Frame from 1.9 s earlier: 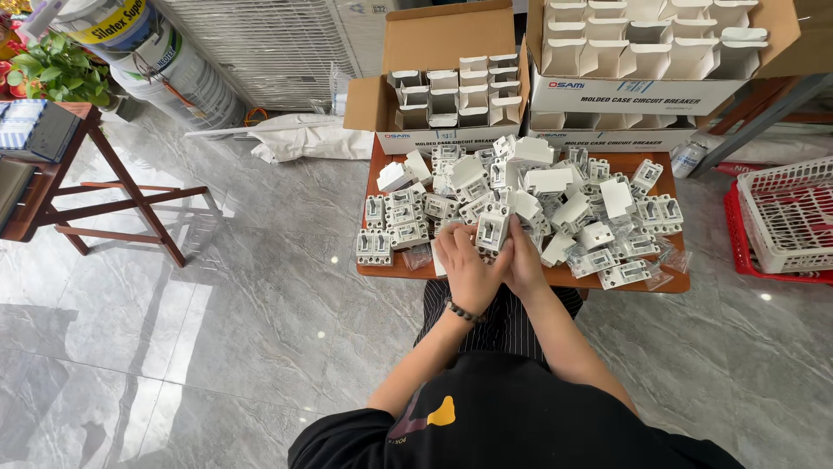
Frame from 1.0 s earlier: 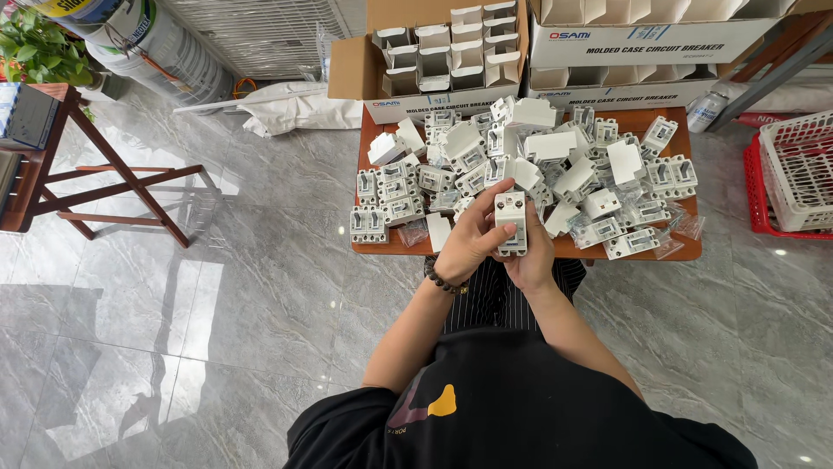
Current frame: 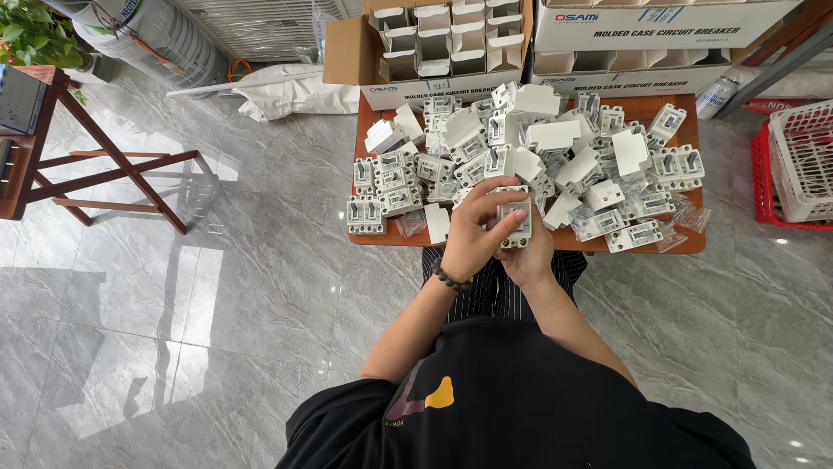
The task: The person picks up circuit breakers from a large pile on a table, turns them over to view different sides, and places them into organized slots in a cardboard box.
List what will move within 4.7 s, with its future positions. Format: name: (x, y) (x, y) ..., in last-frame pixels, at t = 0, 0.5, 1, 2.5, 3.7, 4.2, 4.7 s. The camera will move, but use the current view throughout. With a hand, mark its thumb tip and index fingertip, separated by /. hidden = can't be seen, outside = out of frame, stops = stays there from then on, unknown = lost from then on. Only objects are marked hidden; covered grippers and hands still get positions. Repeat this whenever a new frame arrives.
white circuit breaker: (514, 218) (519, 224) (508, 218) (514, 206) (549, 207) (541, 213) (535, 219)
small clear bag of screws: hidden hidden hidden hidden hidden (508, 107) (490, 205)
left hand: (520, 211)/(522, 194) (496, 220)/(510, 192) (489, 237)/(481, 202) (491, 211)/(487, 207) (512, 124)/(527, 117) (503, 109)/(504, 111) (473, 192)/(477, 191)
right hand: (538, 197)/(502, 208) (560, 188)/(494, 223) (532, 250)/(531, 189) (535, 209)/(532, 208) (579, 199)/(564, 176) (566, 198)/(553, 178) (532, 208)/(537, 182)

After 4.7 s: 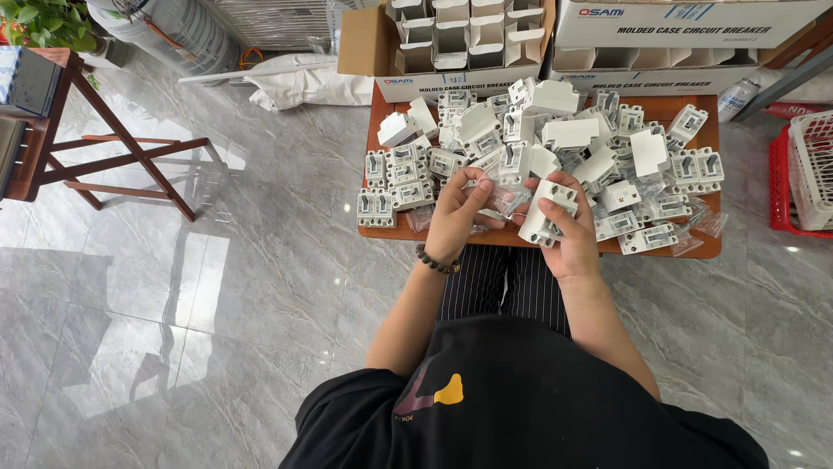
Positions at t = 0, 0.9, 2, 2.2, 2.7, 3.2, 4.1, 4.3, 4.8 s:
white circuit breaker: (548, 214) (539, 226) (516, 168) (486, 160) (413, 151) (411, 153) (470, 165) (480, 172) (490, 204)
small white cardboard box: (414, 57) (414, 57) (414, 57) (414, 57) (415, 57) (421, 44) (515, 163) (525, 176) (524, 193)
small clear bag of screws: (502, 198) (496, 207) (480, 165) hidden hidden hidden hidden hidden hidden
left hand: (487, 184)/(490, 184) (499, 191)/(496, 188) (479, 167)/(490, 165) (495, 186)/(467, 151) (415, 165)/(390, 145) (411, 170)/(393, 146) (465, 179)/(449, 156) (473, 187)/(456, 163) (493, 224)/(497, 182)
right hand: (545, 202)/(551, 177) (515, 234)/(532, 195) (534, 166)/(535, 148) (508, 156)/(518, 141) (421, 56)/(427, 35) (439, 13)/outside (517, 184)/(538, 138) (557, 180)/(559, 135) (553, 196)/(529, 151)

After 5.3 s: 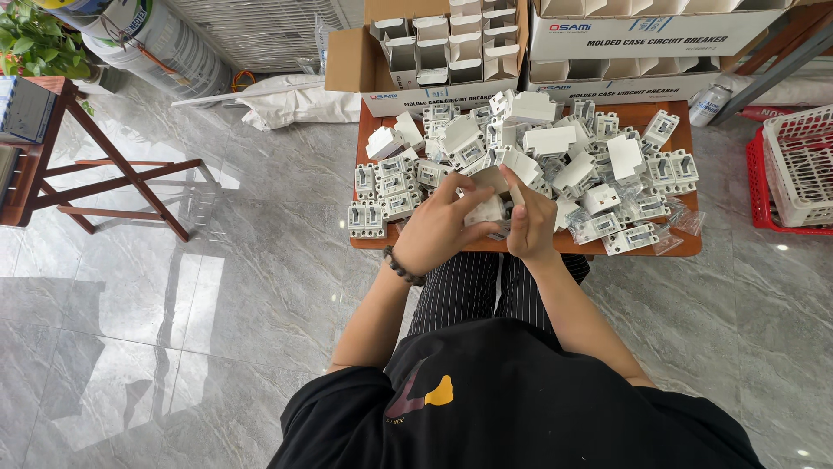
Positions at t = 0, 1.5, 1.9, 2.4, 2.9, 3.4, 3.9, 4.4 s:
white circuit breaker: (484, 210) hidden (509, 207) (511, 211) (509, 206) hidden hidden hidden
small white cardboard box: (501, 195) (507, 218) (509, 211) (514, 209) (511, 205) (513, 210) (514, 216) (519, 215)
left hand: (486, 226)/(486, 190) (529, 247)/(512, 218) (480, 211)/(474, 168) (489, 187)/(502, 177) (481, 187)/(492, 183) (491, 193)/(509, 174) (494, 200)/(509, 188) (510, 210)/(520, 202)
right hand: (523, 207)/(500, 165) (530, 215)/(507, 178) (559, 189)/(523, 157) (536, 194)/(523, 180) (545, 188)/(530, 184) (560, 196)/(547, 162) (533, 197)/(527, 187) (564, 186)/(526, 190)

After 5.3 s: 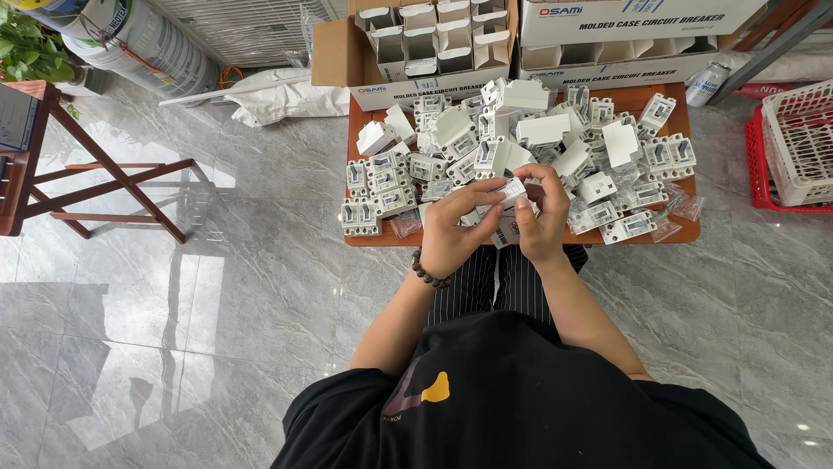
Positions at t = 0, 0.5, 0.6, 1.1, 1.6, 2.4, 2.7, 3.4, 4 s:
small white cardboard box: (509, 211) (513, 216) (511, 216) (513, 221) (507, 221) (451, 161) (350, 39) (364, 69) (359, 75)
left hand: (499, 205)/(506, 198) (506, 220)/(513, 215) (505, 219)/(509, 214) (504, 215)/(511, 207) (514, 227)/(511, 194) (451, 178)/(447, 140) (346, 60)/(344, 23) (376, 99)/(379, 73) (495, 168)/(471, 129)
right hand: (518, 198)/(513, 175) (524, 213)/(513, 184) (521, 215)/(514, 184) (502, 217)/(512, 193) (535, 192)/(517, 188) (505, 203)/(507, 161) (500, 207)/(501, 178) (501, 209)/(502, 195) (510, 200)/(504, 197)

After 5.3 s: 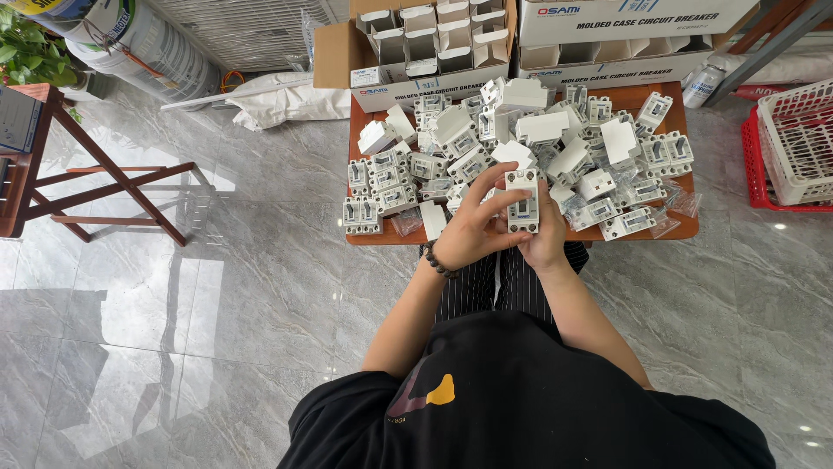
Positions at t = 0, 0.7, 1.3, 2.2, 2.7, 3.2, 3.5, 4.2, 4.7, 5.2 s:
white circuit breaker: (522, 202) (525, 204) (518, 208) (520, 188) (522, 190) (518, 191) (516, 188) (517, 186) (513, 198) (514, 189)
left hand: (531, 235)/(529, 191) (527, 244)/(520, 197) (510, 195)/(480, 149) (496, 200)/(492, 166) (494, 209)/(493, 182) (494, 211)/(488, 170) (492, 207)/(480, 171) (487, 184)/(488, 187) (530, 214)/(492, 199) (493, 202)/(477, 182)
right hand: (539, 171)/(515, 196) (546, 186)/(521, 206) (540, 184)/(518, 208) (562, 182)/(542, 157) (548, 199)/(547, 163) (542, 214)/(544, 161) (538, 205)/(535, 171) (544, 185)/(546, 207) (531, 191)/(512, 187) (540, 202)/(534, 175)

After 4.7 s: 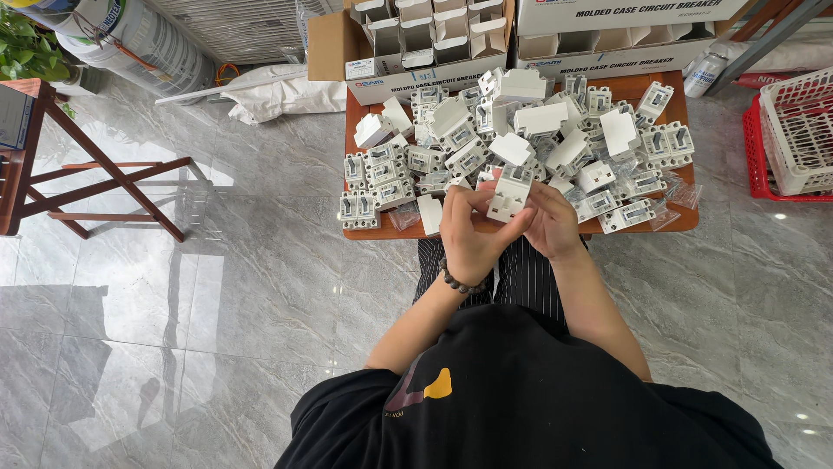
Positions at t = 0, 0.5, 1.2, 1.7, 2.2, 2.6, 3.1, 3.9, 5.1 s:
white circuit breaker: (510, 193) (511, 183) (510, 206) (513, 206) (519, 196) (516, 191) (518, 212) (522, 222) (525, 217)
small clear bag of screws: hidden hidden hidden hidden hidden (483, 128) (490, 189) (505, 181) (502, 184)
left hand: (528, 209)/(490, 194) (491, 197)/(474, 177) (488, 211)/(490, 179) (454, 121)/(456, 116) (499, 110)/(497, 106) (470, 128)/(468, 134) (474, 177)/(476, 174) (507, 208)/(491, 168) (495, 192)/(494, 189)
right hand: (529, 185)/(510, 181) (538, 196)/(532, 169) (548, 186)/(533, 193) (521, 206)/(500, 184) (526, 190)/(545, 148) (531, 183)/(523, 165) (516, 194)/(517, 187) (510, 204)/(519, 211) (516, 198)/(517, 199)

